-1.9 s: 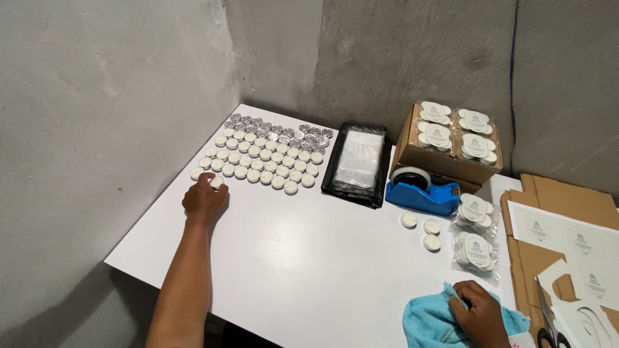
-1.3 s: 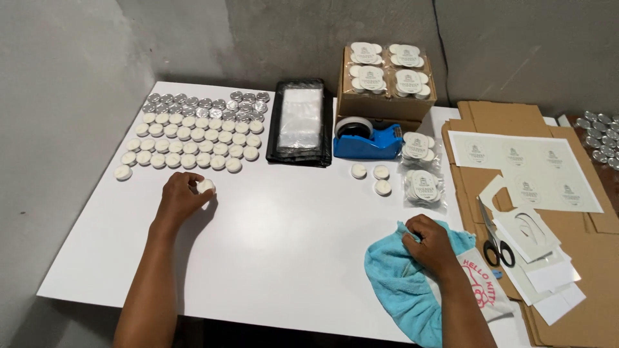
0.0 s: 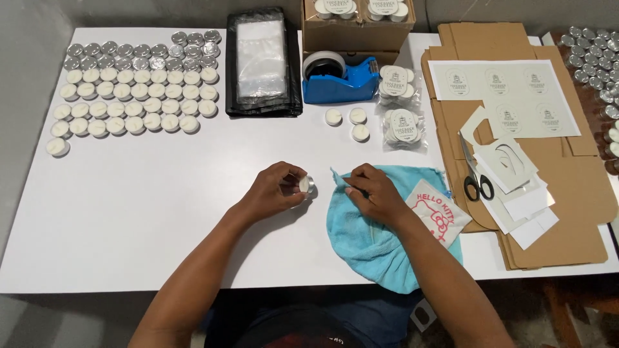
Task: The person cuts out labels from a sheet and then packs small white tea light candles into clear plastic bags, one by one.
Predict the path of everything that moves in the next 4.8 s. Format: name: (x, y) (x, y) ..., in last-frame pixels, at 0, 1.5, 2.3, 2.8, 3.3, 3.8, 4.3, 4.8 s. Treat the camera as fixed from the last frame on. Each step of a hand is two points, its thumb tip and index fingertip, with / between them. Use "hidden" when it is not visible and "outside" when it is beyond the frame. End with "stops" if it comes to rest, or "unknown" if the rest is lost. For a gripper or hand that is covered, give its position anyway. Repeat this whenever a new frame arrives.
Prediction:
white tea light candle: (307, 184) (308, 187) (312, 180) (315, 184) (316, 186) (310, 167) (323, 137) (331, 130)
turquoise Hello Kitty cloth: (389, 228) (374, 227) (376, 225) (378, 225) (378, 227) (401, 223) stops
left hand: (303, 197)/(301, 177) (307, 198)/(309, 184) (313, 193)/(308, 173) (314, 198)/(312, 176) (316, 201)/(313, 180) (311, 177)/(305, 158) (323, 144)/(318, 127) (332, 139)/(324, 118)
right hand: (347, 187)/(342, 183) (321, 185)/(310, 173) (322, 179)/(324, 189) (324, 171)/(319, 179) (324, 187)/(325, 194) (381, 184)/(386, 188) stops

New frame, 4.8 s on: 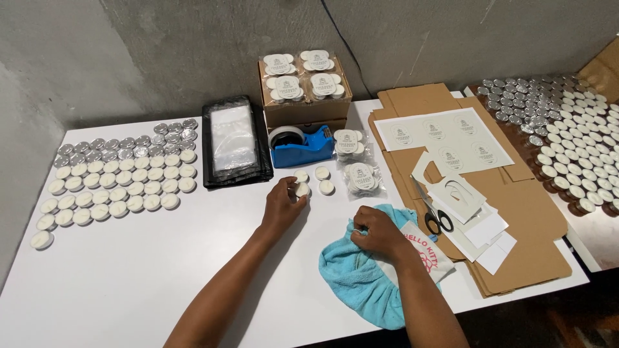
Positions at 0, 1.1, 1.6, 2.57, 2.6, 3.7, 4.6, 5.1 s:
turquoise Hello Kitty cloth: (379, 266) (378, 267) (379, 261) (372, 251) (373, 252) (375, 257) (377, 260) (377, 265)
clear plastic bag: hidden hidden hidden (232, 142) (232, 142) (241, 189) (245, 248) (241, 247)
left hand: (304, 198)/(294, 180) (180, 250)/(170, 246) (179, 251)/(179, 244) (218, 178)/(222, 174) (219, 179)/(222, 176) (230, 214)/(230, 217) (241, 237)/(244, 231) (242, 232)/(244, 230)
right hand: (356, 233)/(362, 234) (347, 229)/(352, 229) (348, 230)/(350, 225) (349, 227)/(353, 223) (349, 227)/(353, 223) (349, 227)/(352, 223) (342, 232)/(342, 220) (342, 232)/(343, 220)

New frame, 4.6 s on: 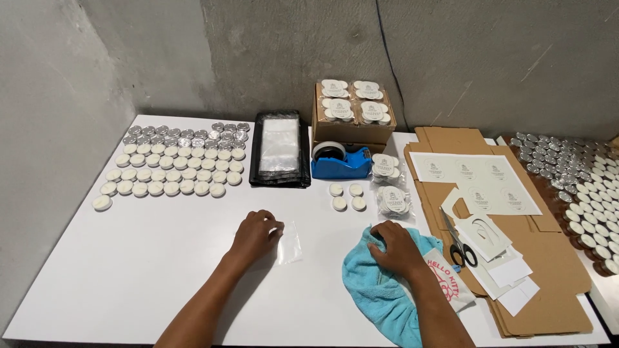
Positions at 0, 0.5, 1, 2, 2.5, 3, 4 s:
white tea light candle: (339, 204) (339, 204) (339, 204) (326, 219) (327, 225) (329, 222) (322, 230)
clear plastic bag: (279, 243) (275, 241) (282, 234) (292, 233) (293, 235) (300, 236) (301, 241)
left hand: (277, 232)/(279, 228) (278, 228)/(279, 227) (285, 217)/(279, 206) (288, 212)/(288, 213) (289, 214)/(289, 213) (294, 214)/(294, 216) (301, 221)/(300, 219)
right hand: (371, 245)/(371, 235) (371, 245)/(372, 234) (350, 215)/(355, 204) (327, 229)/(328, 211) (329, 234)/(328, 216) (331, 232)/(329, 213) (325, 241)/(321, 221)

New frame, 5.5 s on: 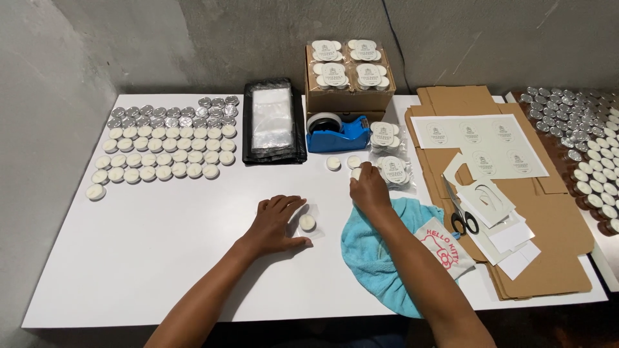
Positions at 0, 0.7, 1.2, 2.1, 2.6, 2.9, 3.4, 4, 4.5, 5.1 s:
white tea light candle: (356, 174) (317, 212) (309, 208) (302, 212) stops
white tea light candle: (334, 163) (334, 163) (334, 163) (334, 163) (334, 163) (332, 164) (324, 217) (319, 230) stops
white tea light candle: (354, 161) (354, 161) (354, 161) (354, 161) (354, 161) (354, 161) (354, 161) (354, 161) (353, 162) (332, 197)
left hand: (311, 243)/(304, 201) (313, 243)/(305, 201) (297, 233)/(301, 202) (309, 237)/(301, 207) (304, 237)/(293, 205) stops
right hand: (356, 180)/(364, 169) (321, 221)/(323, 198) (320, 216)/(322, 195) (315, 227)/(310, 195) (336, 175)/(345, 159) (331, 171)/(341, 160) (328, 227)/(327, 208) (331, 234)/(322, 211) (347, 171)/(364, 157) (334, 205)/(335, 188)

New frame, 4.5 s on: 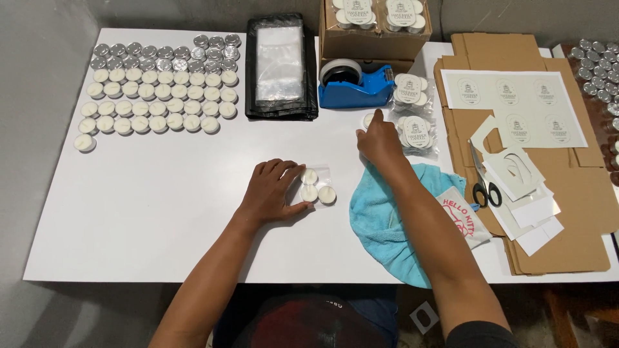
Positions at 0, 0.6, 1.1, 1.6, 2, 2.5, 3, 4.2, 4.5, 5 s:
white tea light candle: (309, 193) (309, 193) (309, 193) (309, 193) (309, 193) (291, 195) hidden (319, 214) (328, 218) (328, 216)
white tea light candle: (309, 177) (309, 177) (309, 177) (309, 177) (309, 177) hidden hidden (302, 211) (310, 221) (309, 219)
white tea light candle: (327, 194) (327, 194) (327, 194) (327, 194) (321, 194) (307, 194) (298, 194) (325, 196) stops
white tea light candle: (369, 121) (345, 160) (328, 176) (330, 177) (321, 177) (305, 177) hidden (307, 195) (311, 202) (311, 200)
clear plastic bag: (309, 188) (308, 188) (308, 185) (308, 186) (308, 186) (304, 188) (301, 190) (317, 201) stops
oval printed paper label: (416, 130) (416, 130) (416, 130) (416, 130) (416, 130) (416, 130) (416, 130) (416, 130) (418, 130) (431, 138)
left hand: (313, 205)/(303, 168) (310, 205)/(303, 168) (309, 203)/(302, 168) (309, 202)/(302, 167) (309, 202)/(302, 167) (310, 204)/(303, 169) (311, 204)/(304, 170) (297, 196)/(298, 188) (301, 190)/(298, 185) (301, 175)/(300, 171)
right hand: (361, 130)/(381, 115) (346, 169)/(347, 149) (334, 188)/(331, 164) (337, 189)/(336, 165) (336, 198)/(334, 170) (319, 195)/(318, 156) (312, 193)/(303, 143) (376, 149)/(372, 142) (411, 133)/(438, 121) (426, 140)/(445, 127)

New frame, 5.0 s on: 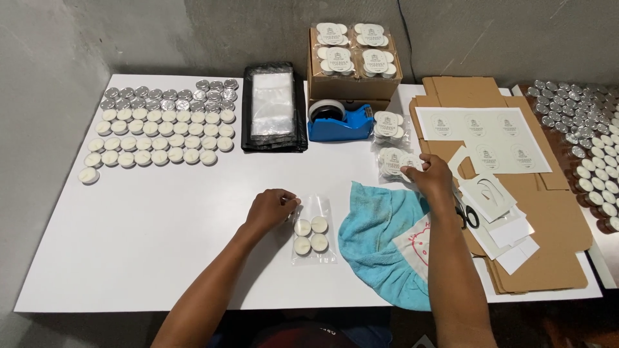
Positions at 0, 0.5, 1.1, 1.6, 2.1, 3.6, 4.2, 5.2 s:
white tea light candle: (319, 243) (319, 243) (317, 240) (317, 240) (317, 242) (318, 244) (318, 250) (326, 224)
white tea light candle: (302, 246) (302, 246) (299, 240) (299, 240) (300, 242) (297, 245) (297, 249) (306, 226)
white tea light candle: (319, 224) (319, 224) (321, 224) (321, 224) (322, 225) (323, 225) (324, 232) (329, 207)
clear plastic bag: (312, 230) (312, 228) (312, 229) (311, 229) (310, 231) (310, 232) (310, 233) (315, 206)
oval printed paper label: (411, 167) (400, 166) (327, 181) (313, 208) (307, 221) (305, 234) (306, 238) (314, 215)
left hand: (294, 202)/(292, 199) (295, 201)/(295, 201) (300, 196)/(300, 197) (297, 197)/(296, 199) (297, 198)/(297, 199) (288, 227)/(296, 216) (287, 219)/(290, 209) (297, 192)/(302, 196)
right hand: (407, 169)/(424, 157) (401, 162)/(404, 150) (338, 174)/(336, 168) (321, 194)/(319, 190) (316, 212)/(312, 205) (334, 219)/(325, 215) (333, 212)/(332, 208) (335, 188)/(334, 189)

